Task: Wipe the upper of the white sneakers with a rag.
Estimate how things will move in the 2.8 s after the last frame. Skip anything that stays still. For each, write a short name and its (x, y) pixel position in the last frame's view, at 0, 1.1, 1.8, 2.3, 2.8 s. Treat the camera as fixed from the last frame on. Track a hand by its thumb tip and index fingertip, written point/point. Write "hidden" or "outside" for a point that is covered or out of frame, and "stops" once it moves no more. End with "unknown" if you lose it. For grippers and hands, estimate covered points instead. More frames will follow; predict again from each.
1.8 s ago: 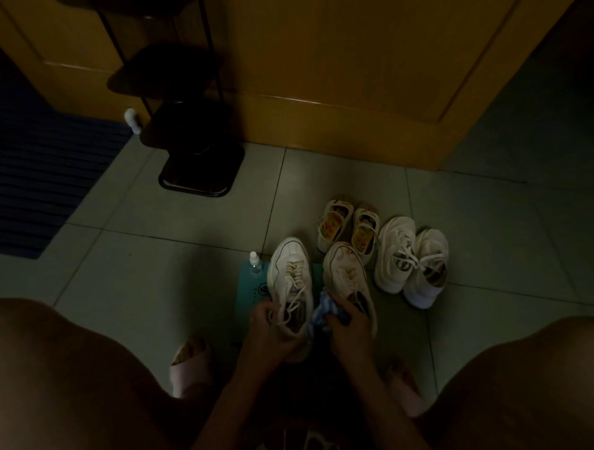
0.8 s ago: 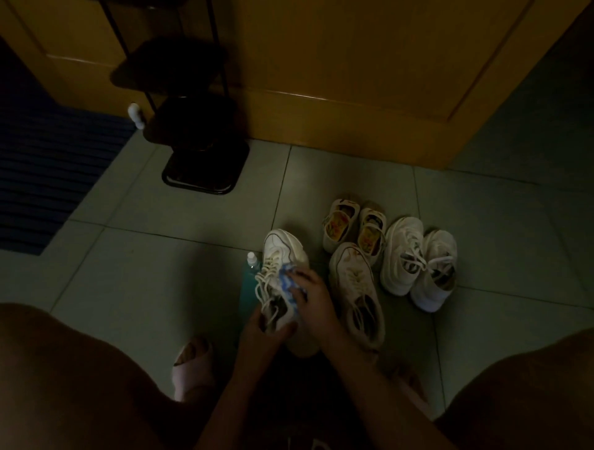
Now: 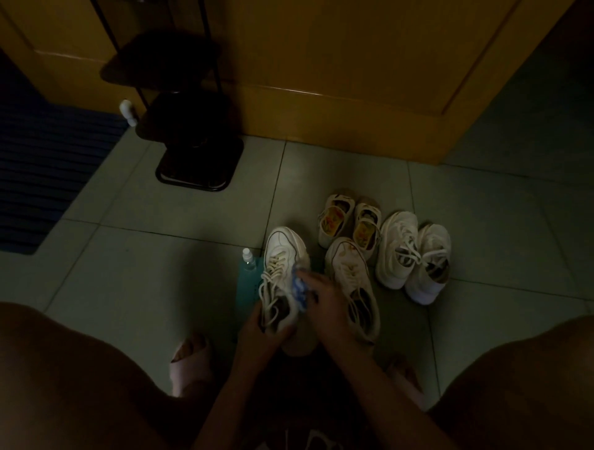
blue and white patterned rag: (300, 288) (306, 300) (299, 291) (300, 302) (314, 310)
left hand: (296, 321)/(277, 298) (297, 330)/(269, 296) (298, 324)/(270, 296) (293, 325)/(271, 297) (315, 318)/(280, 289)
right hand: (307, 289)/(298, 274) (315, 299)/(306, 291) (298, 296)/(296, 295) (298, 309)/(292, 304) (311, 304)/(311, 311)

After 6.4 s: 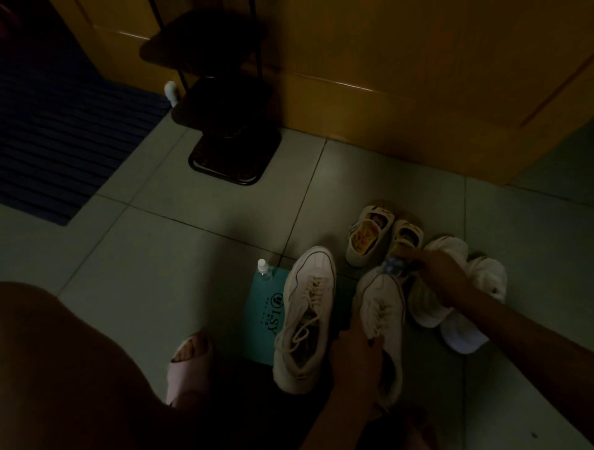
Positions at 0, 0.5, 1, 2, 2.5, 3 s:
white sneaker with dark piping: (381, 334) (382, 335) (381, 338) (380, 340) (380, 344) (380, 348)
blue and white patterned rag: (395, 266) (361, 279) (374, 264) (387, 269) (392, 305) (398, 347)
left hand: (380, 332)/(361, 318) (377, 332)/(357, 320) (379, 332)/(354, 315) (378, 326)/(362, 297) unknown
right hand: (407, 258)/(401, 250) (369, 273)/(359, 273) (384, 270)/(373, 263) (385, 279)/(378, 262) unknown

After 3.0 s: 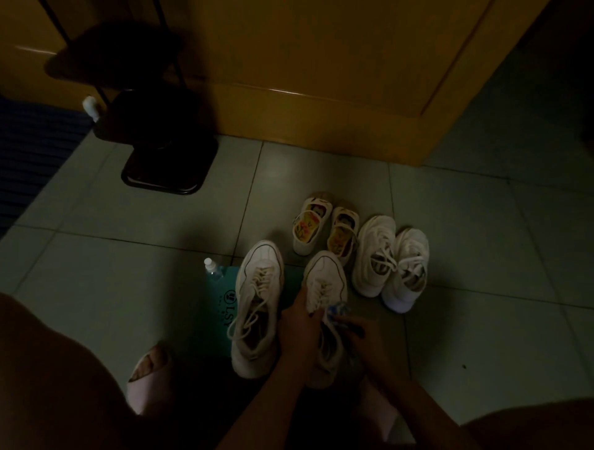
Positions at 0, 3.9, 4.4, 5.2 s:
blue and white patterned rag: (340, 314) (337, 315) (359, 285) (285, 252)
left hand: (321, 301)/(313, 282) (322, 304)/(308, 285) (321, 271)/(316, 267) (278, 244)/(284, 245)
right hand: (338, 327)/(328, 314) (347, 324)/(337, 317) (363, 284)/(368, 261) (301, 299)/(327, 278)

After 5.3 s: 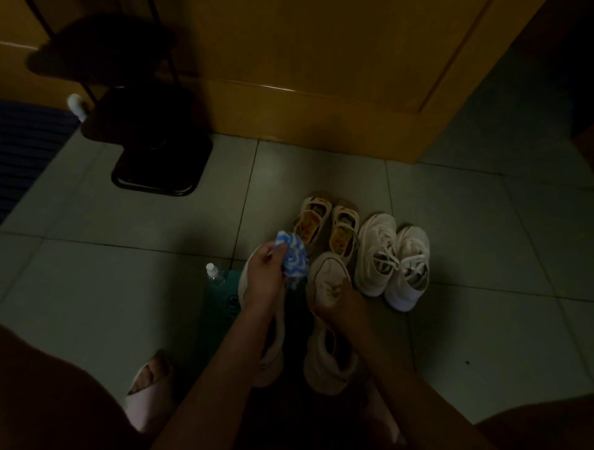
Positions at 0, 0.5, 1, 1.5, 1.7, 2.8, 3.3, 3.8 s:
white sneaker with dark piping: (329, 322) (338, 324) stops
blue and white patterned rag: (293, 255) (335, 247) (343, 257) (327, 268) (326, 278) (326, 270) (327, 266) (329, 262)
left hand: (285, 246)/(292, 249) (330, 240)/(332, 239) (338, 262)/(338, 250) (333, 272)/(339, 279) (335, 294)/(347, 300) (329, 292)/(327, 272) unknown
right hand: (316, 304)/(338, 284) (344, 306)/(354, 281) (349, 306)/(356, 282) (352, 306)/(360, 283) (356, 306)/(362, 282) (357, 306)/(364, 283) unknown

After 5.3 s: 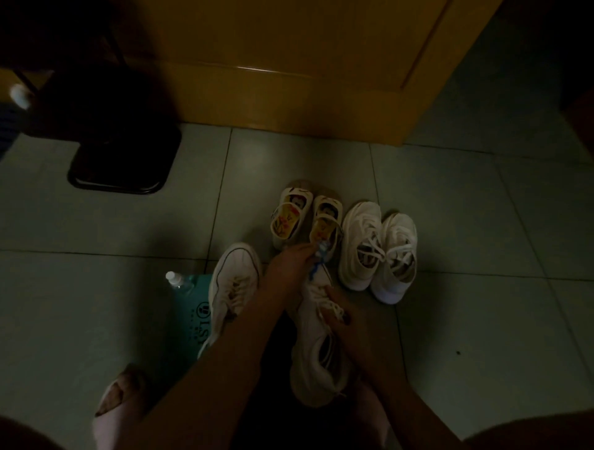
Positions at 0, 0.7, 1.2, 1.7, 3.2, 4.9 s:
blue and white patterned rag: (318, 256) (292, 295) (298, 323) (303, 350) (306, 382) (343, 332)
left hand: (317, 256)/(315, 247) (299, 304)/(306, 299) (304, 346)/(319, 335) (296, 380)/(297, 347) (301, 387)/(304, 367) (324, 344)/(324, 334)
right hand: (330, 309)/(332, 284) (324, 308)/(329, 285) (324, 310)/(330, 289) (324, 309)/(328, 289) (312, 309)/(318, 286) (353, 333)/(345, 322)

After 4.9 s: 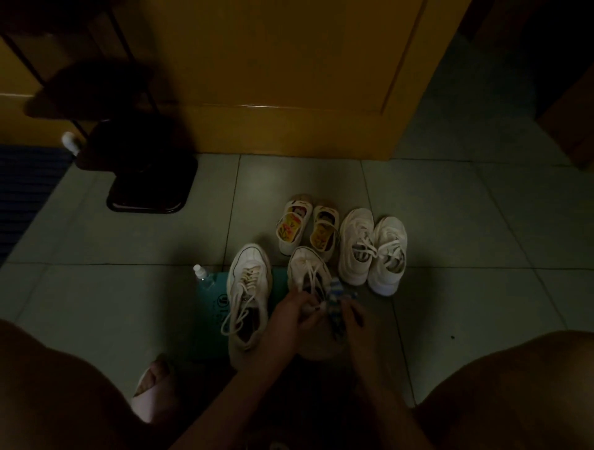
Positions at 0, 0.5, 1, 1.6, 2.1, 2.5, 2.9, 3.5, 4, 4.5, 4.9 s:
white sneaker with dark piping: (313, 299) (310, 293) (308, 290) (304, 292) (302, 293) (300, 298) stops
blue and white patterned rag: (336, 302) (334, 317) (333, 299) (347, 301) (340, 318) (330, 314) (328, 282) (330, 282) (331, 308) (320, 245) (298, 244)
left hand: (320, 309)/(320, 303) (315, 280)/(311, 281) (317, 274)/(316, 273) (315, 283)/(311, 280) (311, 296)/(308, 293) (305, 314)/(306, 306) (303, 317)/(306, 313) (302, 328)/(304, 320) (308, 336)/(304, 328) (299, 288)/(288, 270) (313, 280)/(298, 268)
right hand: (343, 301)/(338, 295) (329, 320)/(330, 309) (317, 301)/(324, 292) (337, 302)/(342, 296) (335, 316)/(331, 316) (324, 317)/(322, 319) (326, 288)/(325, 288) (330, 285)/(333, 274) (330, 314)/(329, 314) (322, 244)/(326, 237) (296, 244)/(297, 241)

